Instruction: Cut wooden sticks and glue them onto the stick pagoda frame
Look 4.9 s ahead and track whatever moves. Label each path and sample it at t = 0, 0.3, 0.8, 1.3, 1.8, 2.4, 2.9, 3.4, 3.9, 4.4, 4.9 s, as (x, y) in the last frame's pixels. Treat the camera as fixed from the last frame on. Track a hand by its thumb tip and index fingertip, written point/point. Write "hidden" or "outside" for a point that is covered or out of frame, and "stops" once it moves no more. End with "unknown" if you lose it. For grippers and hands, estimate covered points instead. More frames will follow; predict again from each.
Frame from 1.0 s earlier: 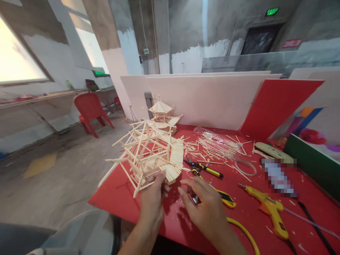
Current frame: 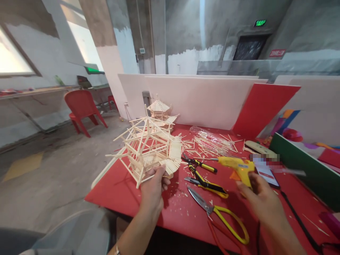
yellow hot glue gun: (225, 171) (198, 150) (181, 158) (175, 158) (176, 158) (177, 158) (183, 162) (187, 167) (203, 165) (209, 175) (209, 180)
short wooden stick: hidden hidden (165, 186) (164, 187) (164, 187) (163, 187) (163, 186) (163, 184) (165, 183) (168, 179) (166, 179)
left hand: (166, 166)/(164, 173) (165, 166)/(164, 173) (165, 176)/(164, 177) (162, 177)/(163, 179) (161, 176)/(163, 181) (161, 176)/(163, 182) (161, 176)/(163, 181) (161, 175)/(163, 181) (164, 175)/(163, 183) (169, 174)/(163, 179) (166, 171)/(163, 180)

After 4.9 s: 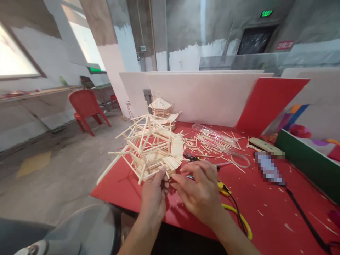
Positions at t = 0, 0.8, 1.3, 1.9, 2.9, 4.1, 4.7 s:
short wooden stick: (168, 175) (165, 167) (165, 166) stops
left hand: (168, 167)/(165, 176) (164, 165)/(162, 167) stops
right hand: (180, 180)/(177, 174) (172, 173)/(168, 171) (172, 172)/(168, 169) (172, 172)/(172, 168) stops

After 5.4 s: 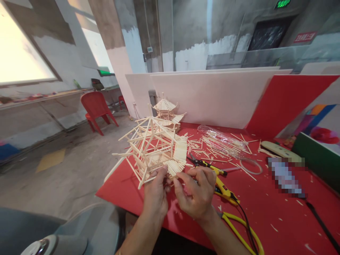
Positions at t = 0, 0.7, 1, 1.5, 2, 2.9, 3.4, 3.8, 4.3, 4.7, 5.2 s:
left hand: (168, 165)/(165, 170) (161, 195)/(158, 192) (153, 194)/(151, 192) (147, 193)/(147, 190) (147, 190)/(145, 188) (143, 183)/(143, 176) (146, 184)/(145, 178) (147, 182)/(146, 179) (148, 182)/(147, 179) (146, 183)/(147, 176) (150, 183)/(149, 177)
right hand: (177, 180)/(178, 175) (168, 207)/(165, 196) (156, 209)/(152, 197) (154, 203)/(149, 193) (155, 196)/(153, 182) (152, 193)/(153, 177) (153, 192)/(152, 176) (154, 190)/(151, 176) (158, 189)/(160, 176) (159, 188)/(163, 173) (161, 186)/(164, 173)

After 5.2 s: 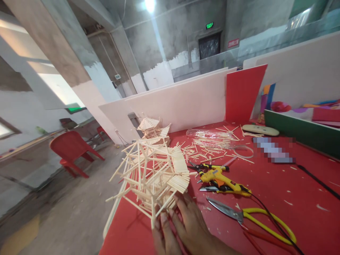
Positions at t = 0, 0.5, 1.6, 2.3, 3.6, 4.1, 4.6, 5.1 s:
right hand: (174, 213)/(172, 195) (176, 210)/(174, 192) (182, 202)/(176, 187) (206, 203)/(200, 201) (218, 161)/(213, 161) (204, 196)/(198, 190) (201, 190)/(198, 187) (196, 186)/(193, 185)

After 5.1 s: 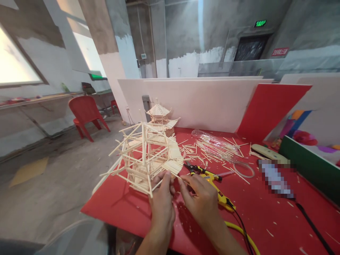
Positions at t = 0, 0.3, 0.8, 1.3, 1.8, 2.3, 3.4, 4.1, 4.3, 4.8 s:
long wooden stick: (178, 178) (178, 177) (177, 177) (177, 177) (178, 177) (178, 177) (180, 179) (208, 208) (207, 207) (188, 194)
left hand: (171, 171)/(168, 175) (171, 171)/(169, 176) (170, 170)/(170, 179) (170, 170)/(170, 179) (170, 171)/(170, 178) (170, 171)/(170, 178) (169, 184)/(169, 194) (198, 209)/(206, 215) (198, 209)/(205, 216) (179, 202)/(179, 203)
right hand: (183, 181)/(181, 179) (182, 181)/(180, 179) (182, 181)/(181, 181) (180, 180)/(180, 180) (181, 179)/(180, 180) (181, 179)/(180, 179) (186, 183)/(186, 185) (206, 208)/(208, 212) (204, 208)/(207, 212) (217, 180)/(208, 176)

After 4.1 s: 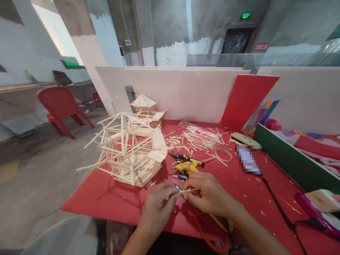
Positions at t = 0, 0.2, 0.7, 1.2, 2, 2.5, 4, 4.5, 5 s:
yellow hot glue gun: (189, 167) (189, 167) (189, 169) (200, 166) (236, 184) stops
black and yellow cutting snips: (183, 159) (183, 159) (183, 159) (183, 159) (182, 159) (211, 164) (201, 212) (204, 206) (207, 201)
long wooden stick: (188, 191) (187, 190) (170, 181) (196, 180) (183, 177) (175, 173) (194, 181) (196, 178) (189, 173)
left hand: (178, 193)/(185, 197) (178, 193)/(184, 198) (162, 190)/(162, 190) (187, 188)/(188, 191) (175, 186)/(176, 187) (167, 186)/(168, 186) (180, 198)/(181, 217) (186, 191)/(180, 207) (184, 186)/(181, 197)
right hand: (185, 191)/(187, 194) (184, 192)/(186, 194) (199, 167)/(191, 163) (212, 163)/(208, 164) (183, 168)/(189, 157) (207, 170)/(197, 173) (208, 229)/(193, 192) (212, 229)/(196, 186) (216, 227)/(195, 187)

